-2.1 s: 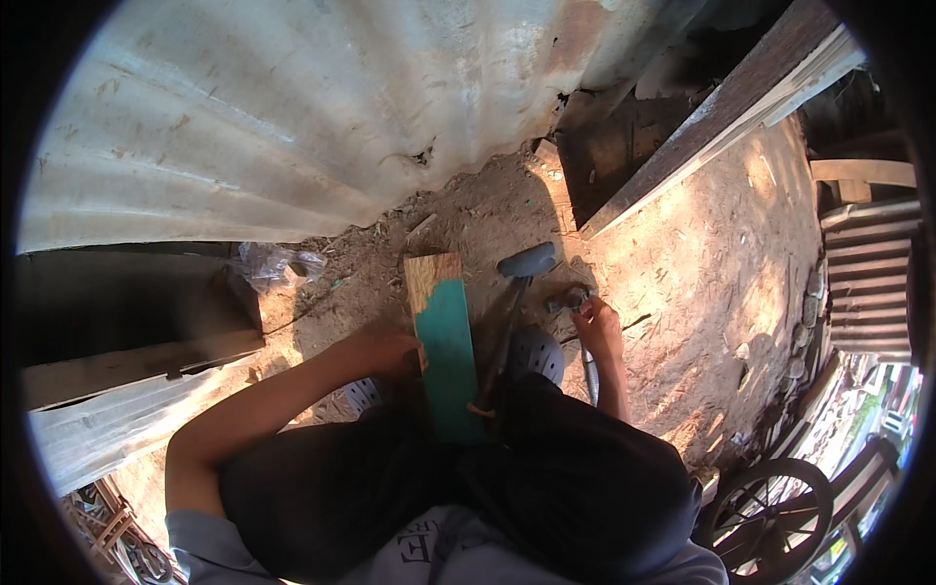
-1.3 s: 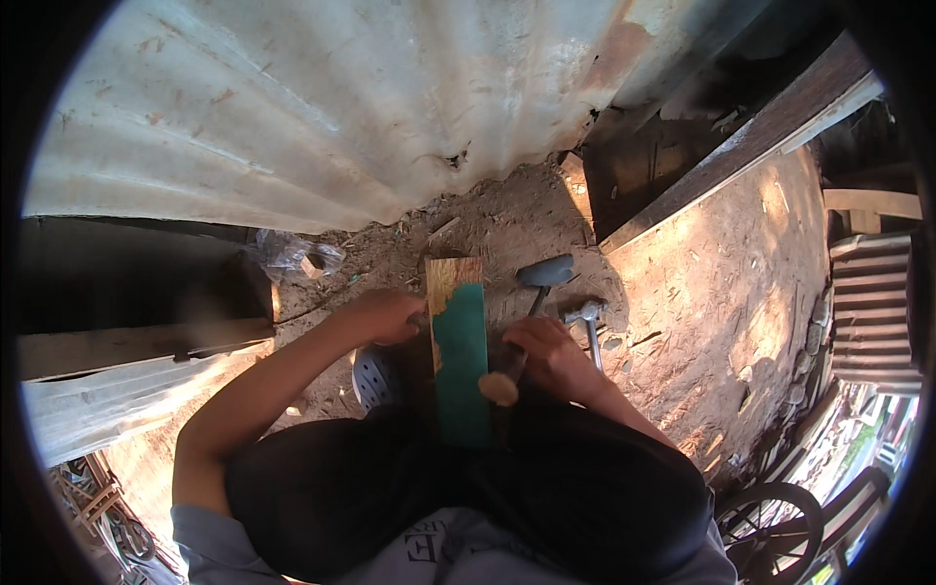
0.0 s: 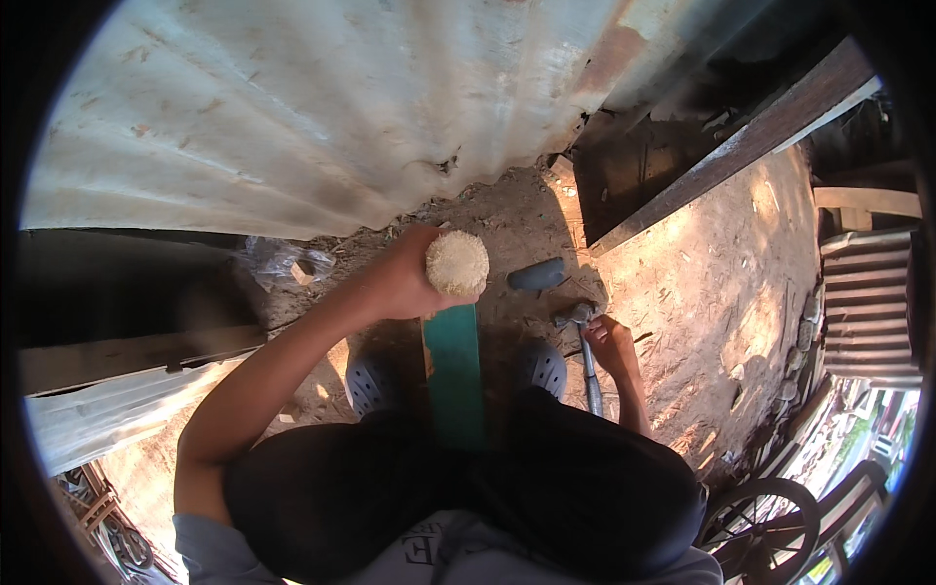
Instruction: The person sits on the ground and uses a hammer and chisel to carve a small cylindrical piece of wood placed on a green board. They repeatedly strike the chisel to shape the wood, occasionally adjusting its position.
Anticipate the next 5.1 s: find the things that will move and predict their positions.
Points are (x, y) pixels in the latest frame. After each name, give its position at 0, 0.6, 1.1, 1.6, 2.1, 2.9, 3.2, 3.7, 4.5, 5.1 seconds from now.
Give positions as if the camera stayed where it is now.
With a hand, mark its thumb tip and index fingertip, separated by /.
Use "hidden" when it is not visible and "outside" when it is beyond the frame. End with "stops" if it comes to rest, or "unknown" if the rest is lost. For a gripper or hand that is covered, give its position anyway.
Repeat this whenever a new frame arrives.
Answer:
ball-peen hammer: (586, 348) (585, 339) (608, 303) (519, 265) (533, 252) (554, 264) (555, 264) (564, 271) (551, 277) (562, 302)
chisel with round wooden handle: (456, 265) (447, 260) (470, 262) (468, 261) (468, 262) (469, 241) (429, 235) (427, 244) (460, 286) (466, 288)
left hand: (463, 285)/(459, 274) (477, 285)/(462, 277) (482, 300)/(473, 261) (494, 284)/(487, 239) (487, 302)/(476, 224) (489, 268)/(479, 202) (462, 260)/(450, 243) (448, 282)/(448, 261) (458, 324)/(483, 289) (476, 330)/(466, 263)
right hand: (587, 328)/(594, 323) (580, 342)/(592, 335) (603, 307)/(605, 297) (524, 282)/(526, 244) (532, 274)/(539, 236) (548, 281)/(552, 262) (550, 282)/(553, 263) (553, 287)/(555, 266) (541, 299)/(550, 286) (554, 329)/(547, 305)

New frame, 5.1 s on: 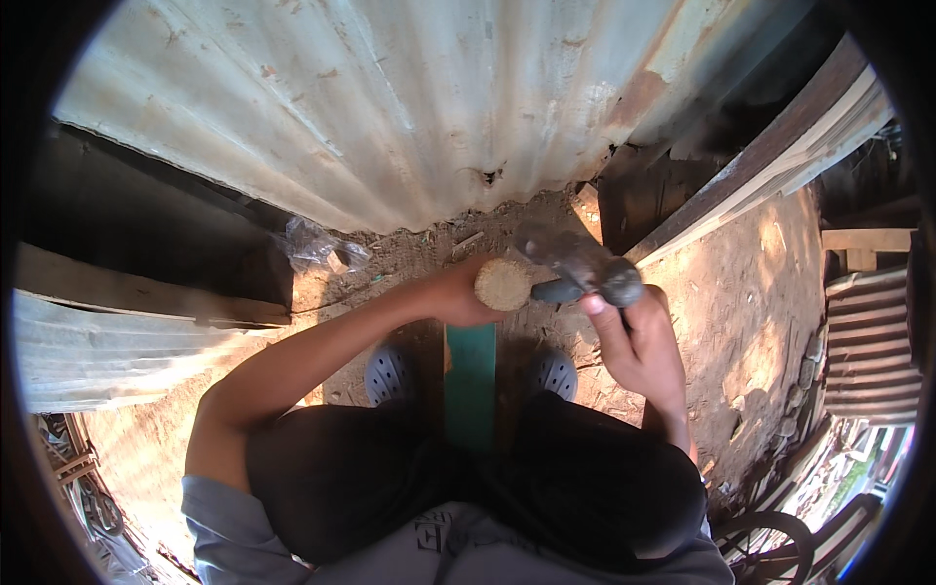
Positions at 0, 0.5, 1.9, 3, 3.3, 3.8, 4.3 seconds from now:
ball-peen hammer: (594, 279) (608, 296) (590, 285) (583, 294) (585, 296) (591, 293) (607, 288)
chisel with round wooden handle: (502, 285) (509, 286) (474, 272) (478, 273) (479, 272) (495, 265) (513, 267)
left hand: (507, 322)/(501, 266) (526, 328)/(521, 269) (484, 305)/(484, 261) (479, 298)/(485, 280) (484, 300)/(491, 280) (510, 304)/(515, 263) (534, 305)/(519, 247)
right hand: (585, 305)/(579, 288) (589, 319)/(582, 313) (577, 303)/(568, 283) (569, 312)/(563, 290) (568, 314)/(562, 291) (576, 312)/(573, 296) (591, 310)/(582, 290)

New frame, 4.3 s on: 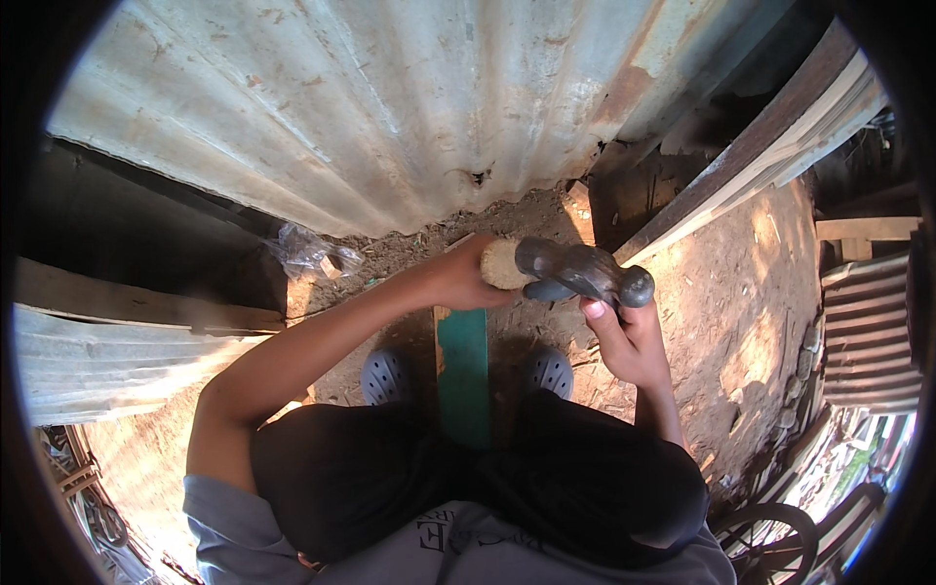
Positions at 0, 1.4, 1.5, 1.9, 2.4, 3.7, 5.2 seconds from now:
ball-peen hammer: (595, 282) (641, 283) (621, 287) (583, 280) (601, 278) (590, 279) (593, 275)
chisel with round wooden handle: (502, 265) (508, 272) (511, 274) (506, 277) (507, 271) (495, 291) (480, 281)
left hand: (524, 301)/(508, 244) (515, 306)/(517, 284) (523, 307)/(523, 284) (520, 301)/(522, 281) (530, 312)/(527, 254) (511, 328)/(509, 283) (474, 310)/(479, 293)
right hand: (580, 304)/(570, 284) (618, 297)/(611, 279) (597, 301)/(594, 282) (585, 287)/(584, 271) (591, 295)/(589, 264) (589, 284)/(577, 289) (584, 283)/(574, 279)

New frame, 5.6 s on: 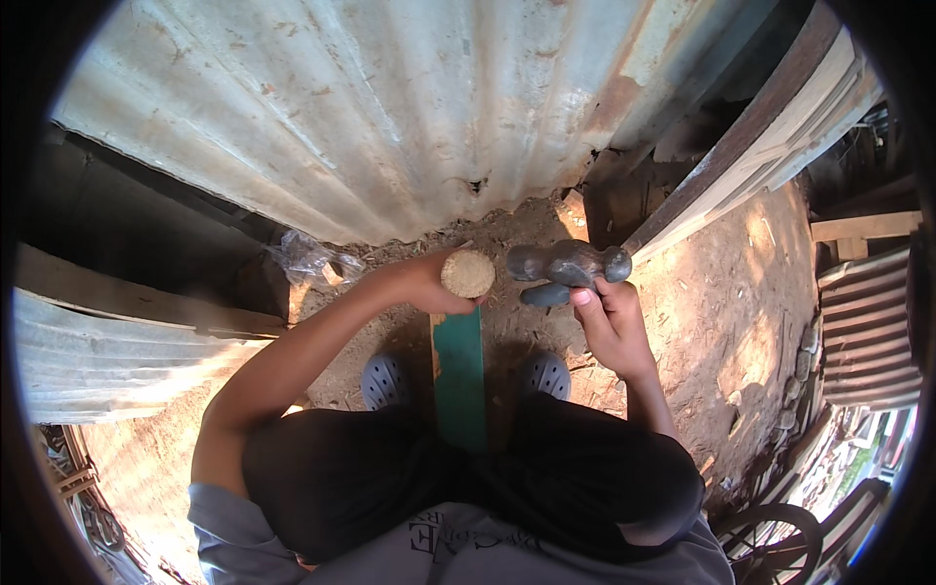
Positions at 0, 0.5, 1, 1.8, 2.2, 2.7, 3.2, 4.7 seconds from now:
ball-peen hammer: (581, 276) (576, 279) (574, 282) (602, 275) (588, 272) (561, 292) (627, 255) (569, 427)
chisel with round wooden handle: (468, 273) (452, 265) (448, 265) (489, 278) (465, 248) (515, 262) (487, 286) (466, 383)
left hand: (462, 304)/(461, 294) (464, 302)/(463, 292) (459, 302)/(460, 290) (499, 321)/(475, 262) (478, 286)/(474, 265) (516, 299)/(508, 255) (479, 302)/(487, 289) (462, 396)/(483, 391)
right hand: (568, 292)/(562, 280) (564, 297)/(557, 283) (561, 299)/(556, 284) (595, 282)/(584, 295) (572, 267)/(575, 254) (548, 294)/(554, 282) (615, 257)/(619, 241) (506, 490)/(511, 470)

